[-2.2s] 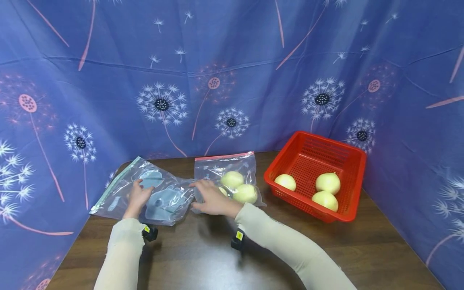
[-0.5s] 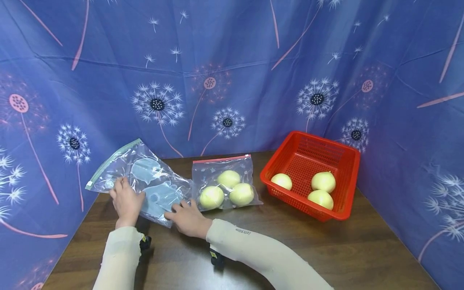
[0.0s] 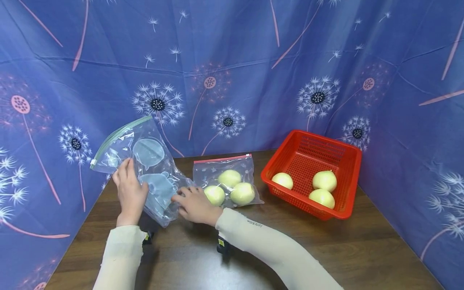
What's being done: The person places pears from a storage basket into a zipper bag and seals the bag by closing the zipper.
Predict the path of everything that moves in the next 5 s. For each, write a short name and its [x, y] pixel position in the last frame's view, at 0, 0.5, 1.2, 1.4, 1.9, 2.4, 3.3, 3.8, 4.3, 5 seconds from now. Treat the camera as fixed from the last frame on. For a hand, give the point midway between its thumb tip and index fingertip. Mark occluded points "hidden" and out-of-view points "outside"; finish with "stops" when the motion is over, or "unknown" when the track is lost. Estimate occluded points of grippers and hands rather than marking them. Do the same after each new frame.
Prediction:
clear zipper bag with green seal: [146, 168] [154, 157] [175, 145] [190, 145] [213, 150] [221, 159] [236, 180] [236, 191] [231, 198] [228, 201]
left hand: [139, 172] [147, 162] [169, 156] [181, 159] [206, 166] [219, 171] [194, 180] [195, 163] [212, 169] [204, 184]
right hand: [178, 205] [198, 166] [221, 126] [223, 119] [224, 119] [224, 127] [228, 145] [230, 161] [230, 175] [238, 176]

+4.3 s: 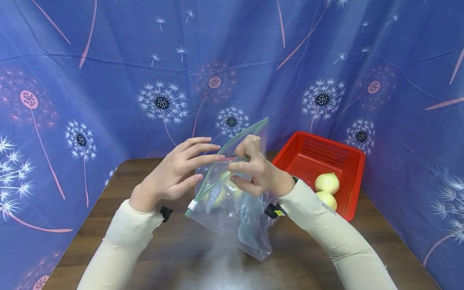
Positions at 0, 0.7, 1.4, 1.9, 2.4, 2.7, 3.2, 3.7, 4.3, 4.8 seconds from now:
clear zipper bag with green seal: [236, 197] [232, 200] [227, 181] [209, 175] [184, 178] [176, 194] [182, 204] [178, 200] stops
left hand: [217, 168] [209, 183] [184, 162] [169, 152] [172, 153] [184, 164] [204, 185] [214, 193] stops
right hand: [235, 175] [243, 176] [263, 165] [255, 169] [235, 181] [226, 195] [222, 218] [224, 221] [244, 193] [266, 174]

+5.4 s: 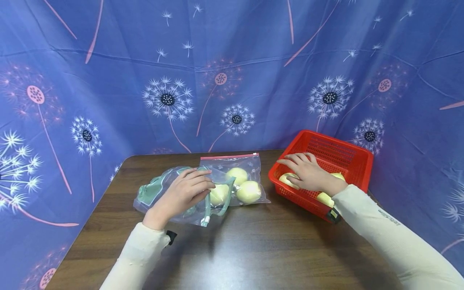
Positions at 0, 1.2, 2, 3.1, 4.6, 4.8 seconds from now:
clear zipper bag with green seal: [183, 197] [183, 198] [184, 198] [187, 196] [194, 193] [194, 193]
pale yellow pear: [289, 181] [290, 182] [293, 180] [296, 164] [253, 173] [244, 178]
left hand: [215, 192] [216, 194] [216, 194] [218, 185] [220, 176] [221, 176]
right hand: [287, 171] [293, 183] [297, 182] [301, 167] [257, 179] [247, 185]

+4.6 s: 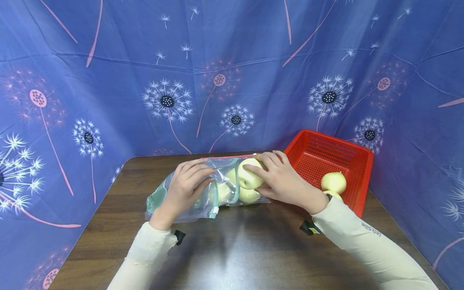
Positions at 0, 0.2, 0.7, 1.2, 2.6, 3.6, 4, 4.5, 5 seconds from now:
pale yellow pear: [250, 173] [241, 178] [227, 183] [223, 186] [216, 191] [169, 220] stops
left hand: [218, 176] [219, 176] [215, 177] [215, 178] [214, 181] [204, 178] stops
right hand: [255, 179] [245, 185] [231, 190] [229, 194] [219, 194] [227, 201] [232, 198] [230, 198] [239, 190]

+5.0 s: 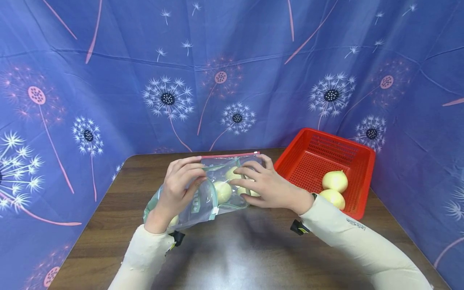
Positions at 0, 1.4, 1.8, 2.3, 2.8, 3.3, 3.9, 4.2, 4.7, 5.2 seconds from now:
pale yellow pear: [335, 181] [335, 181] [335, 181] [330, 182] [331, 182] [331, 181] [333, 183] [334, 183] [333, 178] [333, 170]
right hand: [241, 190] [306, 162] [322, 165] [334, 175] [339, 183] [337, 183] [338, 187] [338, 187] [339, 181] [340, 174]

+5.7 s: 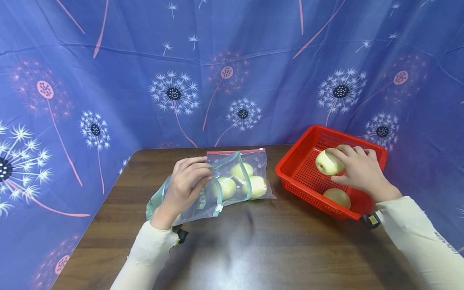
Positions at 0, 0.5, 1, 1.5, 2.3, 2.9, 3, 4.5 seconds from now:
pale yellow pear: [330, 162] [308, 159] [282, 161] [250, 174] [229, 193] [226, 195] [226, 196] [202, 213]
right hand: [336, 167] [314, 162] [287, 166] [257, 178] [232, 200] [233, 204] [234, 203] [241, 204]

